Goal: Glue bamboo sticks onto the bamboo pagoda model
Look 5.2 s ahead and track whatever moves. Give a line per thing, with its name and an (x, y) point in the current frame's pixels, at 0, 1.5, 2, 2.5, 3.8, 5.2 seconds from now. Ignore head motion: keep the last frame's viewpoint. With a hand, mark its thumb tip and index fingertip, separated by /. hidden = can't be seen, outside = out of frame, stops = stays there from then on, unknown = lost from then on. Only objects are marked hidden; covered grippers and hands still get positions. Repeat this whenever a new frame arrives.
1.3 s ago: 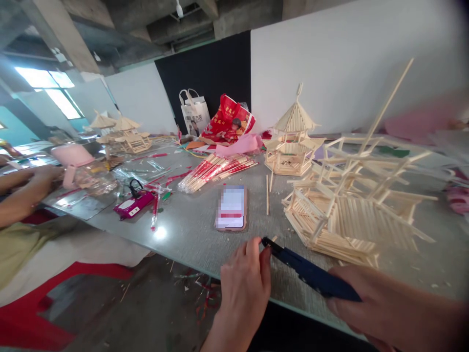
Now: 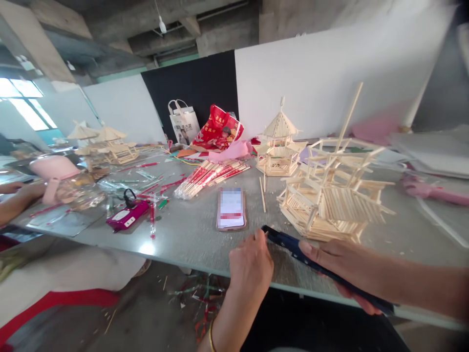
dark blue cutting pliers: (319, 266) hidden hidden hidden (391, 184) (391, 184)
short bamboo stick: (265, 235) (259, 229) (270, 229) (281, 229) stops
tiny bamboo piece: hidden hidden (309, 250) hidden (393, 241) (389, 219)
left hand: (260, 241)/(261, 244) (257, 233)/(256, 238) (290, 232)/(290, 234) (303, 249)/(309, 257) (390, 237)/(384, 246) (389, 220)/(385, 229)

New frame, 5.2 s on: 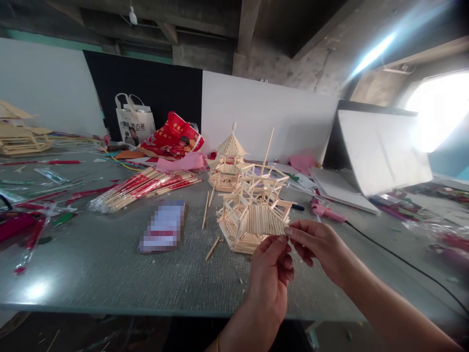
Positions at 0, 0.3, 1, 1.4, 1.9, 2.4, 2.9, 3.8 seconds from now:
right hand: (286, 229)/(288, 240) (288, 235)/(287, 236) (290, 237)/(290, 231) (291, 238)/(290, 233) (291, 239)/(290, 234) (287, 235)/(286, 241) stops

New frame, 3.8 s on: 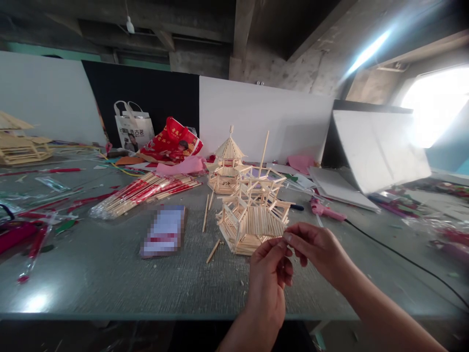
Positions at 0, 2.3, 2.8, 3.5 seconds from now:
dark blue cutting pliers: (295, 206) hidden hidden (281, 305)
tiny bamboo piece: (284, 240) (241, 267) (246, 283) (245, 283)
left hand: (287, 242)/(286, 248) (241, 270)/(239, 270) (241, 298)/(241, 298) (244, 292)/(239, 298)

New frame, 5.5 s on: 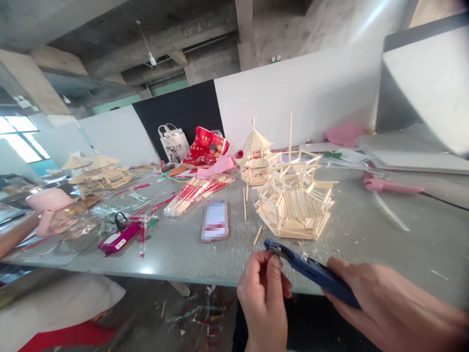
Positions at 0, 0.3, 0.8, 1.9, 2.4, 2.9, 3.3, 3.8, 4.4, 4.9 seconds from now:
dark blue cutting pliers: hidden (320, 266) (314, 272) hidden (368, 180) (354, 182) (340, 184) stops
tiny bamboo piece: (277, 251) (275, 252) (273, 253) (272, 251) (298, 247) (317, 241) (332, 229) (334, 222) (329, 219) (325, 215)
left hand: (275, 257)/(278, 264) (273, 253)/(277, 263) (275, 253)/(279, 267) (270, 252)/(276, 265) (304, 252)/(300, 251) (318, 243)/(317, 245) (331, 236)/(336, 239) (334, 225)/(334, 233) (330, 226)/(332, 234) (325, 222)/(326, 231)

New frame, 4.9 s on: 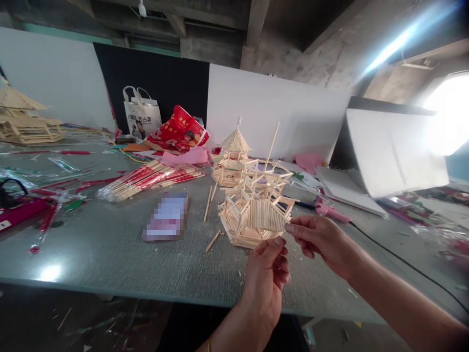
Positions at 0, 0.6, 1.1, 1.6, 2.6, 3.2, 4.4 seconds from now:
left hand: (283, 238)/(281, 248) (287, 234)/(285, 241) (288, 235)/(286, 240) (289, 234)/(287, 240) (289, 234)/(288, 238) (290, 235)/(289, 241) (285, 241)/(283, 246)

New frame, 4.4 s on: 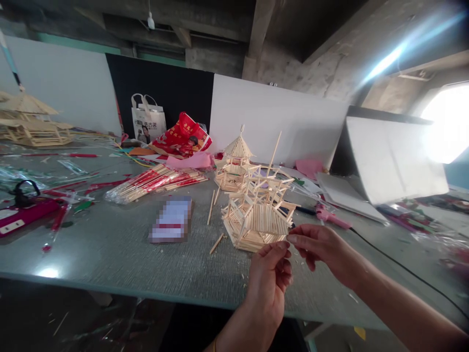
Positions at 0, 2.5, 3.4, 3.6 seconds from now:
left hand: (287, 243)/(285, 249) (305, 335)/(302, 340) (316, 345)/(311, 350) (316, 345)/(307, 349)
right hand: (287, 237)/(289, 244) (302, 281)/(321, 305) (291, 239)/(292, 241) (291, 236)/(290, 241)

